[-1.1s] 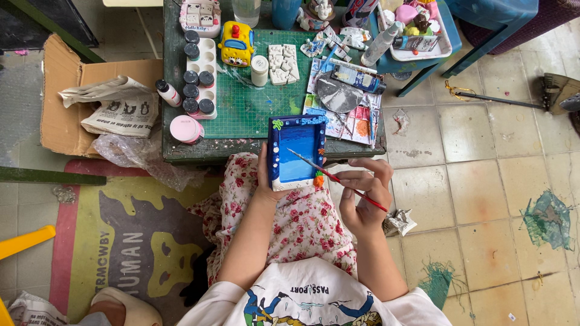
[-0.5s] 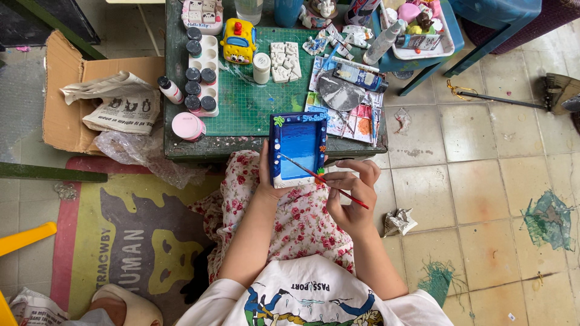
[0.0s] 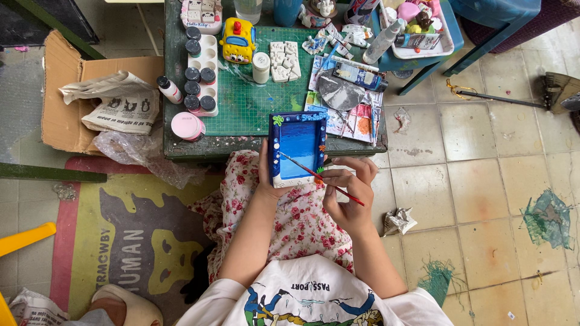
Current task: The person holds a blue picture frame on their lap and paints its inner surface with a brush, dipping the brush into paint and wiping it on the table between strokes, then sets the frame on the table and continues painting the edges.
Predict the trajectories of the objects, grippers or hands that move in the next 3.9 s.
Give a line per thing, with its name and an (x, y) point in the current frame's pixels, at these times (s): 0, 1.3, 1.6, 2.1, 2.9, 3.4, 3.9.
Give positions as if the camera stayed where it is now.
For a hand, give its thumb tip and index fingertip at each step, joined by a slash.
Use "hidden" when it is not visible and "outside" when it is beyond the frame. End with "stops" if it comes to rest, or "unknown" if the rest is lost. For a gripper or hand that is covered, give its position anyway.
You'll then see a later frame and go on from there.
blue decorated picture frame: (297, 149) (295, 146) (295, 146) (295, 145) (290, 141) (274, 116) (271, 104)
red-handled paintbrush: (322, 179) (320, 190) (319, 188) (318, 188) (393, 164) (391, 150) (370, 137)
left hand: (262, 137)/(306, 129) (260, 136)/(303, 127) (261, 135)/(304, 127) (261, 136)/(303, 128) (251, 132)/(297, 116) (243, 107)/(271, 101) (242, 94)/(265, 89)
right hand: (329, 184)/(329, 183) (325, 193)/(325, 192) (325, 193)/(325, 190) (324, 191)/(323, 189) (409, 171)/(407, 168) (397, 161)/(398, 156) (381, 143)/(378, 140)

